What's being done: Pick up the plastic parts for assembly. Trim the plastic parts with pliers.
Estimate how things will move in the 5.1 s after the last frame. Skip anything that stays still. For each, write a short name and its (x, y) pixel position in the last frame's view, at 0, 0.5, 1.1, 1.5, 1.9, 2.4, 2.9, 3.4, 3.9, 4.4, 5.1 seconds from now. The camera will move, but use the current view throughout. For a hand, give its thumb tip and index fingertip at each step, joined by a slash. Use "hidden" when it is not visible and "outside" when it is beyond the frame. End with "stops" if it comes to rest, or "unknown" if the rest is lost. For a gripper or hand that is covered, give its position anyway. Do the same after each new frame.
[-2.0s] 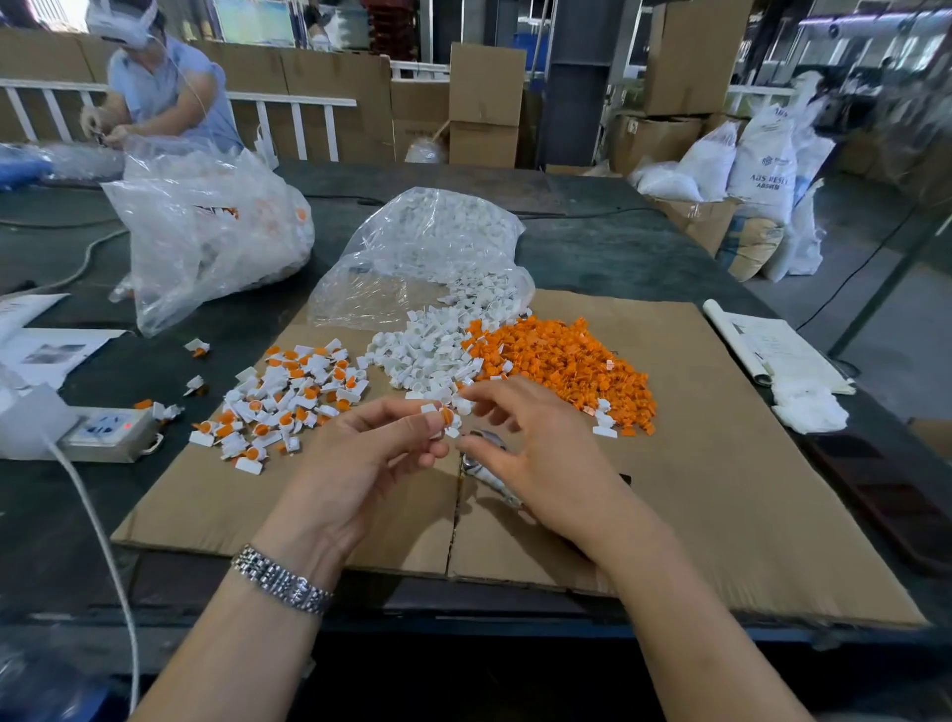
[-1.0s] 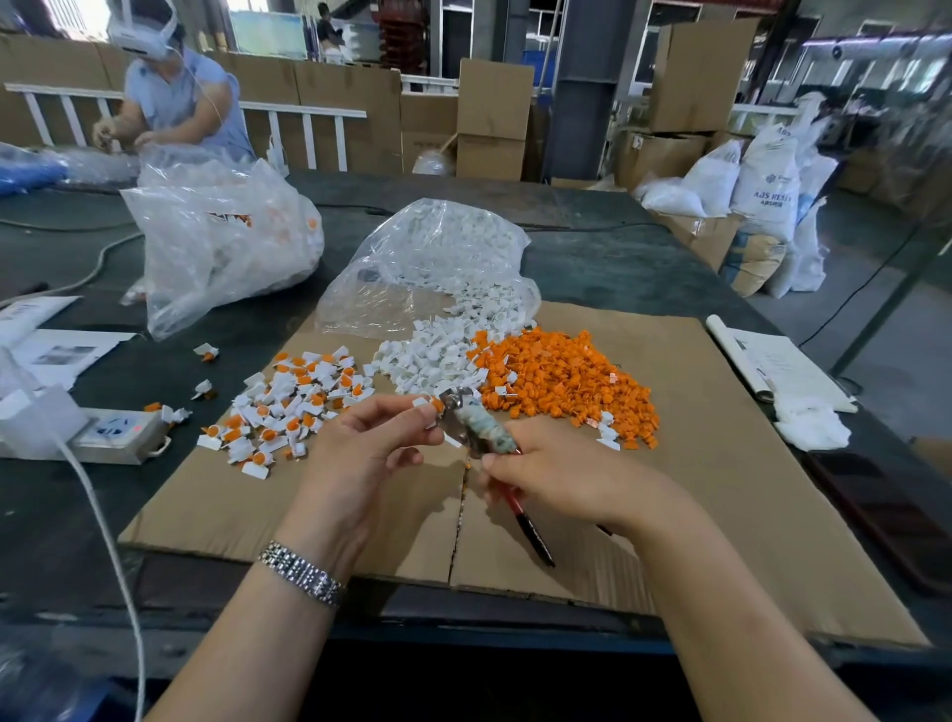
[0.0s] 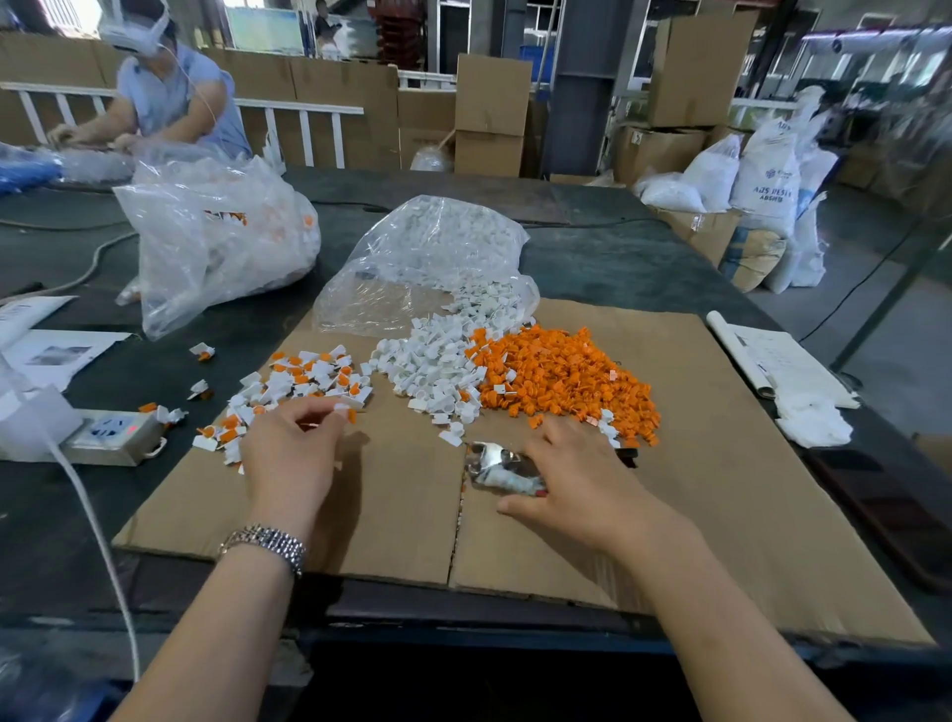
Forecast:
small white plastic part: hidden hidden (437, 426) (449, 431) (456, 442) (438, 431) (432, 434) (437, 437) (441, 437) (445, 436) (435, 433)
small orange plastic part: hidden hidden (516, 404) (461, 411) (454, 414) (445, 419) (446, 427) (452, 434) (453, 440) (458, 444) (449, 435)
left hand: (337, 405)/(336, 398) (471, 418)/(460, 411) (433, 440)/(440, 420) (435, 438)/(448, 418) (440, 437)/(456, 429) (424, 416)/(455, 415) (428, 420)/(459, 422) (445, 430)/(455, 433) (443, 448)/(455, 453) (453, 453)/(447, 440) (443, 441)/(442, 434)
right hand: (490, 499)/(515, 454) (513, 414)/(533, 415) (516, 412)/(510, 400) (468, 417)/(455, 399) (461, 424)/(449, 427) (454, 430)/(449, 415) (447, 436)/(456, 428) (455, 449)/(449, 421) (457, 454)/(453, 430) (461, 455)/(457, 435) (480, 482)/(497, 420)

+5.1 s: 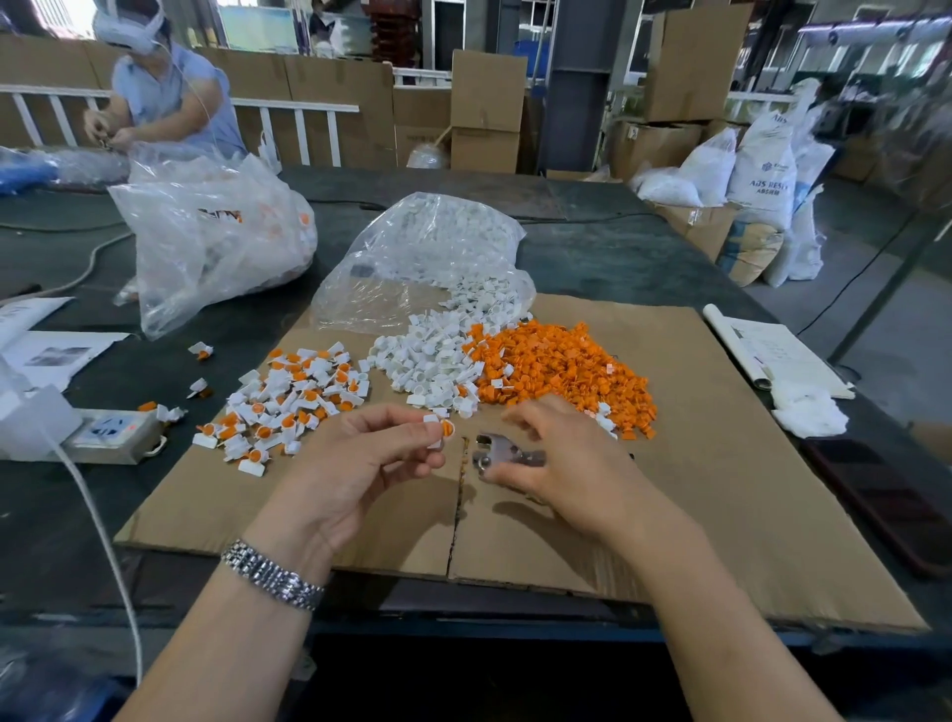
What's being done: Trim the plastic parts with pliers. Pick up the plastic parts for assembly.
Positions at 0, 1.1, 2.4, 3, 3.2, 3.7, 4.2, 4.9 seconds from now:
pliers with taped red and black handles: (527, 462) (471, 430) (521, 459) stops
small white plastic part: (433, 427) (404, 392) hidden hidden hidden hidden hidden hidden
small orange plastic part: (446, 429) (416, 393) hidden hidden hidden hidden hidden hidden
left hand: (441, 434)/(439, 428) (412, 398)/(409, 394) (438, 392)/(432, 390) (436, 428)/(442, 419) (441, 432)/(446, 417) (447, 446)/(454, 405) (452, 436)/(451, 386) (463, 439)/(445, 351)
right hand: (478, 475)/(494, 414) (455, 441)/(458, 467) (502, 407)/(512, 392) (537, 409)/(529, 400) (543, 407)/(529, 406) (461, 412)/(461, 412) (461, 415)/(461, 415) (458, 431)/(456, 408)

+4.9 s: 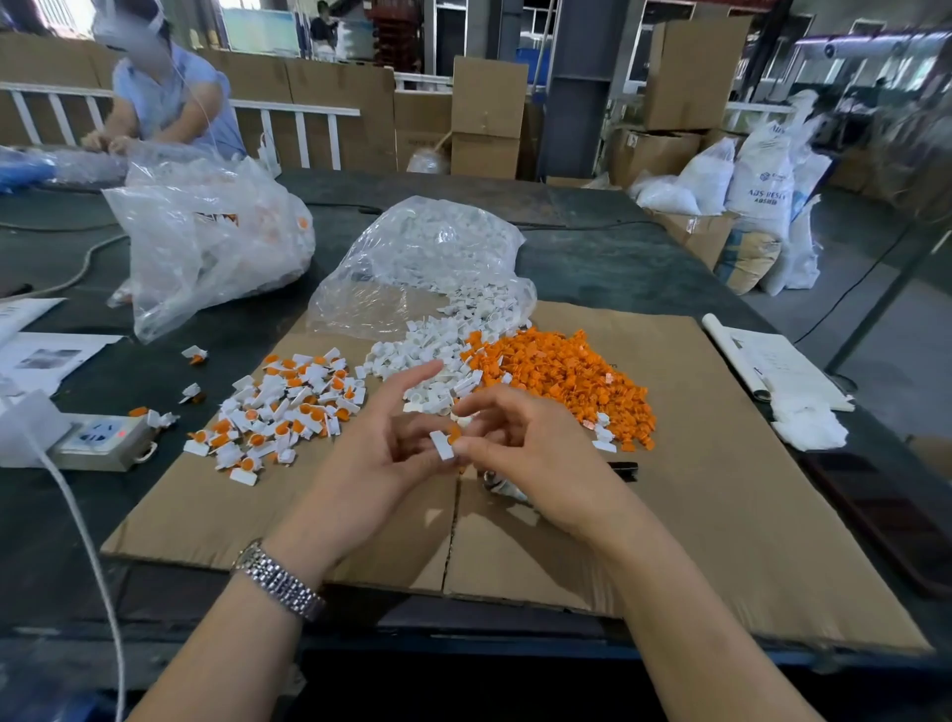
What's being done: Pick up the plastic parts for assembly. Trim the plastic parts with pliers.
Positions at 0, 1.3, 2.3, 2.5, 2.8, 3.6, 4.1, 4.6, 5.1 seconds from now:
pliers with taped red and black handles: (513, 490) (513, 490) (513, 490) (513, 490) (513, 490) (532, 483) (540, 448) (482, 457) (470, 462)
small white plastic part: (442, 445) (438, 446) (439, 445) (439, 446) (439, 460) (428, 450) (413, 427) (405, 401) (409, 416)
small orange plastic part: (454, 433) (451, 443) (455, 450) (455, 450) (453, 454) (441, 449) (425, 424) (417, 401) (420, 411)
left hand: (459, 452)/(442, 362) (431, 443)/(459, 425) (446, 465)/(450, 452) (448, 466)/(451, 453) (437, 454)/(445, 454) (438, 457)/(435, 450) (420, 427)/(417, 422) (414, 405)/(411, 403) (413, 417)/(410, 414)
right hand: (455, 444)/(453, 420) (453, 456)/(446, 426) (453, 465)/(449, 435) (456, 467)/(452, 439) (454, 470)/(452, 443) (481, 495)/(496, 427) (531, 463)/(545, 474) (466, 467)/(457, 480) (435, 458)/(439, 462)

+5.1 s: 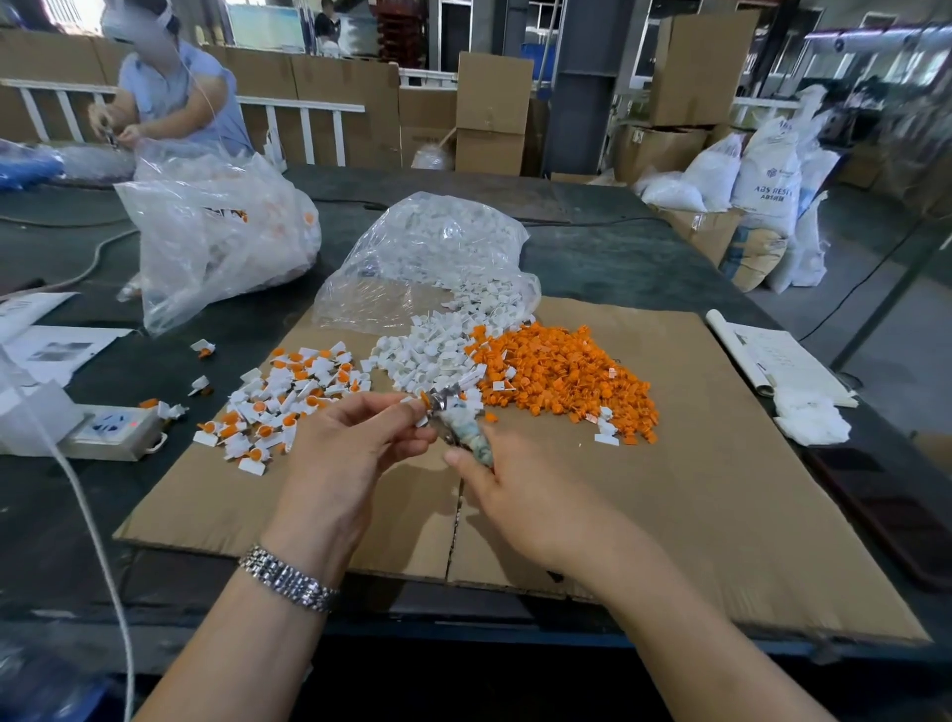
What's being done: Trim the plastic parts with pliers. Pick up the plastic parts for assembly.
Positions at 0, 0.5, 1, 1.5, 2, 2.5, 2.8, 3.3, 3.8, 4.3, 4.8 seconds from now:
pliers with taped red and black handles: (478, 442) (532, 468) stops
small white plastic part: (415, 406) (332, 411) hidden hidden hidden hidden hidden hidden hidden hidden hidden
small orange plastic part: (425, 402) (337, 406) hidden hidden hidden hidden hidden hidden hidden hidden hidden
left hand: (419, 407)/(416, 405) (323, 403)/(321, 400) (433, 394)/(430, 384) (433, 412)/(439, 409) (447, 431)/(456, 423) (450, 407)/(464, 404) (439, 423)/(451, 403) (436, 419)/(454, 404) (441, 434)/(462, 412) (438, 435)/(458, 415) (437, 437)/(450, 413)
right hand: (441, 447)/(445, 451) (502, 497)/(524, 456) (475, 411)/(499, 417) (499, 397)/(497, 399) (472, 408)/(470, 412) (466, 408)/(466, 409) (457, 408)/(461, 411) (452, 412)/(461, 419) (455, 422)/(464, 431) (454, 444)/(449, 402) (455, 442)/(449, 411)

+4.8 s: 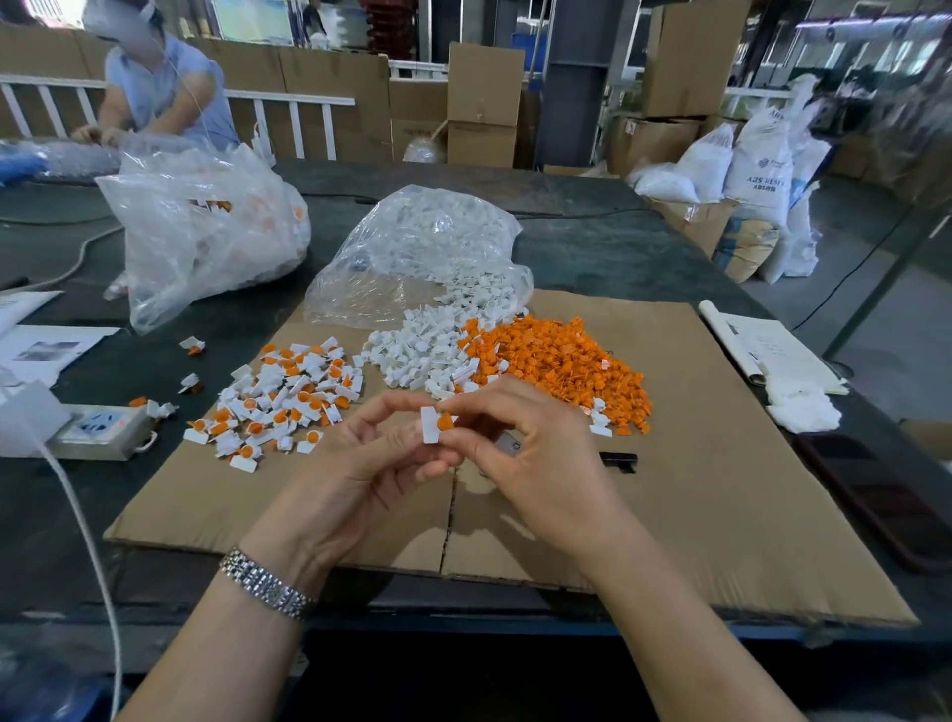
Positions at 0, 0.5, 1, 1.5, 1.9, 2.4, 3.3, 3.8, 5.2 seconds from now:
pliers with taped red and black handles: (518, 454) (518, 454) (518, 454) (532, 467) (491, 430) (459, 436) (531, 456) (513, 464) (513, 464)
small white plastic part: (430, 426) (435, 416) (434, 417) (417, 421) (406, 389) (403, 391) hidden hidden hidden
small orange plastic part: (445, 421) (449, 419) (449, 422) (431, 421) (418, 391) (413, 391) hidden hidden hidden
left hand: (428, 430)/(441, 406) (438, 417)/(442, 414) (439, 431)/(439, 425) (424, 428)/(421, 421) (417, 395)/(413, 391) (405, 396)/(401, 394) (347, 388)/(347, 370) (453, 413)/(453, 413) (453, 414)/(441, 402)
right hand: (446, 435)/(439, 403) (447, 429)/(444, 403) (450, 432)/(446, 406) (522, 490)/(534, 450) (483, 453)/(488, 475) (444, 446)/(443, 458) (497, 476)/(532, 455) (522, 399)/(531, 401) (468, 392)/(459, 398)

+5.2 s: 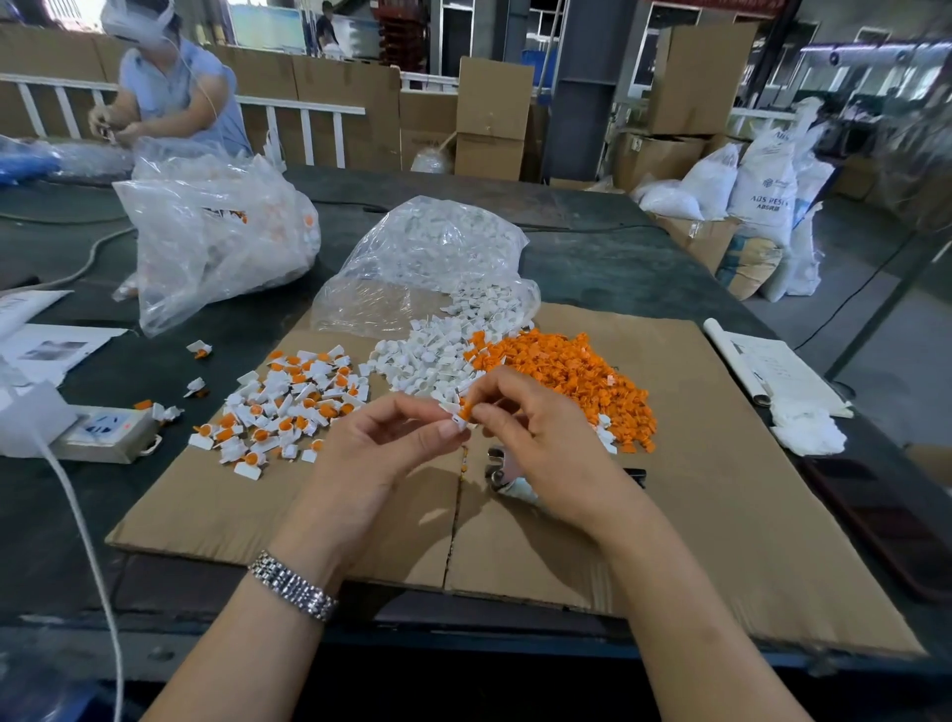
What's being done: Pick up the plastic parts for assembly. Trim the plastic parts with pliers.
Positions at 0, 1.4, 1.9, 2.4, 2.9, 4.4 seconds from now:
pliers with taped red and black handles: (528, 488) (528, 488) (528, 488) (528, 488) (544, 473) (506, 454)
small white plastic part: (457, 423) (452, 413) (457, 415) (452, 418) (432, 420) (417, 418)
small orange plastic part: (466, 412) (466, 415) (471, 421) (465, 424) (446, 421) (427, 409)
left hand: (462, 430)/(448, 417) (462, 443)/(448, 400) (466, 432)/(464, 420) (458, 432)/(454, 421) (445, 429)/(441, 421) (407, 409)/(415, 412)
right hand: (475, 408)/(467, 414) (467, 431)/(466, 401) (476, 434)/(472, 406) (464, 444)/(465, 405) (536, 486)/(547, 475) (472, 455)/(492, 469)

